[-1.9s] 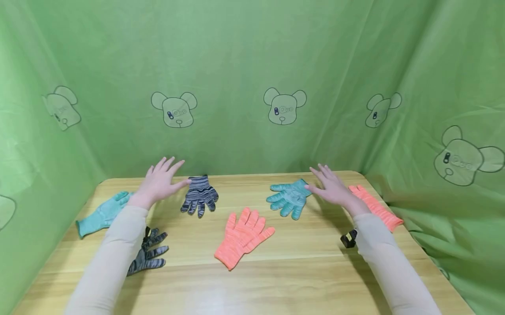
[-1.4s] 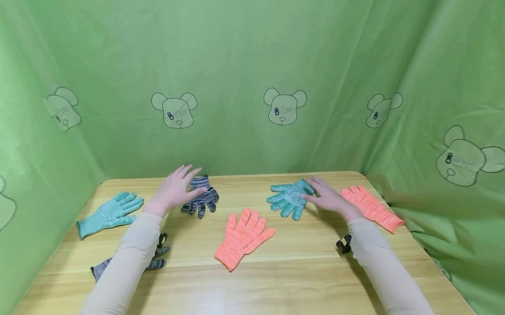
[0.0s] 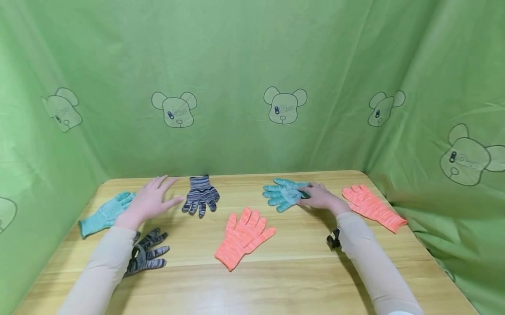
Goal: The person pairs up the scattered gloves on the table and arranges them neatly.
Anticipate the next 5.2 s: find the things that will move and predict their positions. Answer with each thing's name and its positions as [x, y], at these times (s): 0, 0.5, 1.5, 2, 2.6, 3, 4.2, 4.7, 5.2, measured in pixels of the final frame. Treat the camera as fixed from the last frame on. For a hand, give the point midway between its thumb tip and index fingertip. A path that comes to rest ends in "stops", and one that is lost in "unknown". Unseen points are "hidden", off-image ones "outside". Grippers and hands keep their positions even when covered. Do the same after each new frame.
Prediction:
teal knit glove: [108, 213] [108, 213] [108, 213] [123, 209] [123, 211] [122, 212] [123, 219] [123, 219] [120, 211]
left hand: [194, 187] [172, 191] [144, 195] [139, 200] [135, 212] [133, 214] [134, 219] [136, 217] [134, 207]
right hand: [309, 194] [309, 195] [316, 187] [315, 194] [316, 197] [316, 198] [315, 200] [315, 200] [314, 192]

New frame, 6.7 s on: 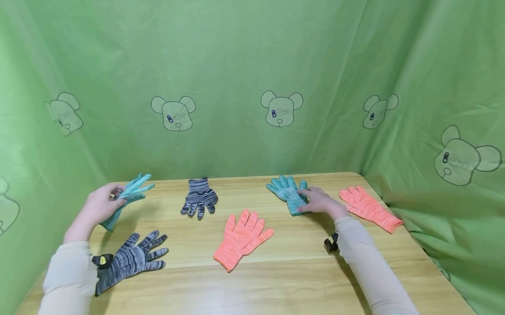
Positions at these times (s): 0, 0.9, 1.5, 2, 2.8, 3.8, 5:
teal knit glove: [125, 197] [147, 188] [165, 183] [179, 181] [195, 180] [218, 180] [246, 182]
left hand: [142, 194] [162, 187] [180, 182] [192, 180] [209, 177] [233, 178] [260, 179]

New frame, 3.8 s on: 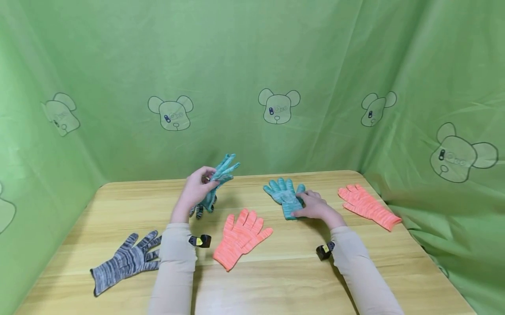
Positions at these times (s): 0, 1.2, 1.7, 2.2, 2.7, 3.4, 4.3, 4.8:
teal knit glove: [216, 179] [244, 181] [256, 182] [265, 181] [270, 180] [278, 182] [288, 185] [289, 185]
left hand: [231, 177] [258, 178] [269, 179] [277, 179] [283, 178] [290, 180] [299, 185] [301, 185]

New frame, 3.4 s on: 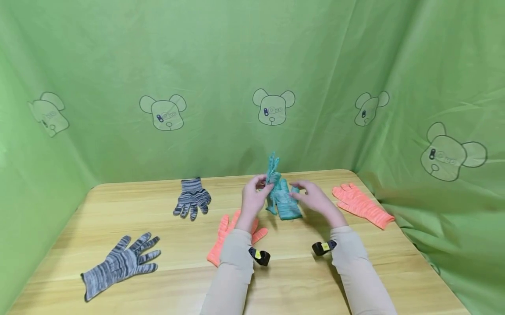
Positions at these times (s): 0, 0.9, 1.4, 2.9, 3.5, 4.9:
teal knit glove: [272, 181] [282, 184] [284, 185] [288, 190] stops
left hand: [284, 180] [293, 185] [295, 184] [294, 184] [292, 184] [287, 186]
right hand: [301, 187] [301, 184] [302, 182] [309, 180] [311, 180] [312, 182]

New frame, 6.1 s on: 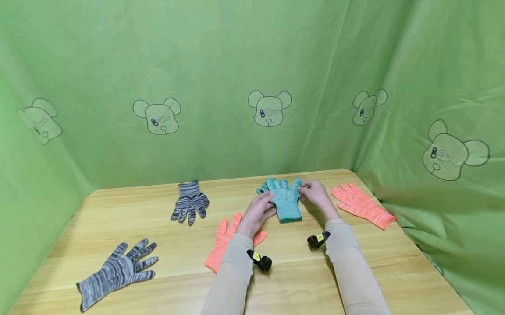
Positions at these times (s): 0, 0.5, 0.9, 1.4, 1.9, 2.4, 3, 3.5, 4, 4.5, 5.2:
left hand: [283, 191] [280, 194] [279, 193] [277, 192] [274, 188] [278, 179] [284, 175] [287, 179] [288, 182] [285, 182] [272, 183]
right hand: [311, 188] [311, 191] [310, 193] [312, 191] [313, 185] [309, 180] [300, 175] [296, 181] [297, 182] [299, 182] [306, 182]

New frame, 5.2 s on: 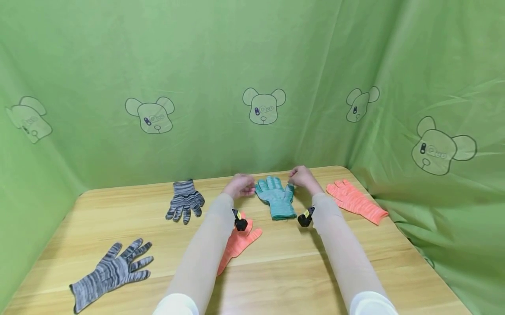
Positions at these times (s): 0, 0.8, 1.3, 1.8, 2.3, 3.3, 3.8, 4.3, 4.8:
left hand: [267, 181] [269, 188] [274, 195] [276, 199] [276, 199] [275, 197] [272, 192] [263, 187] [252, 188]
right hand: [301, 179] [303, 183] [307, 189] [303, 196] [306, 192] stops

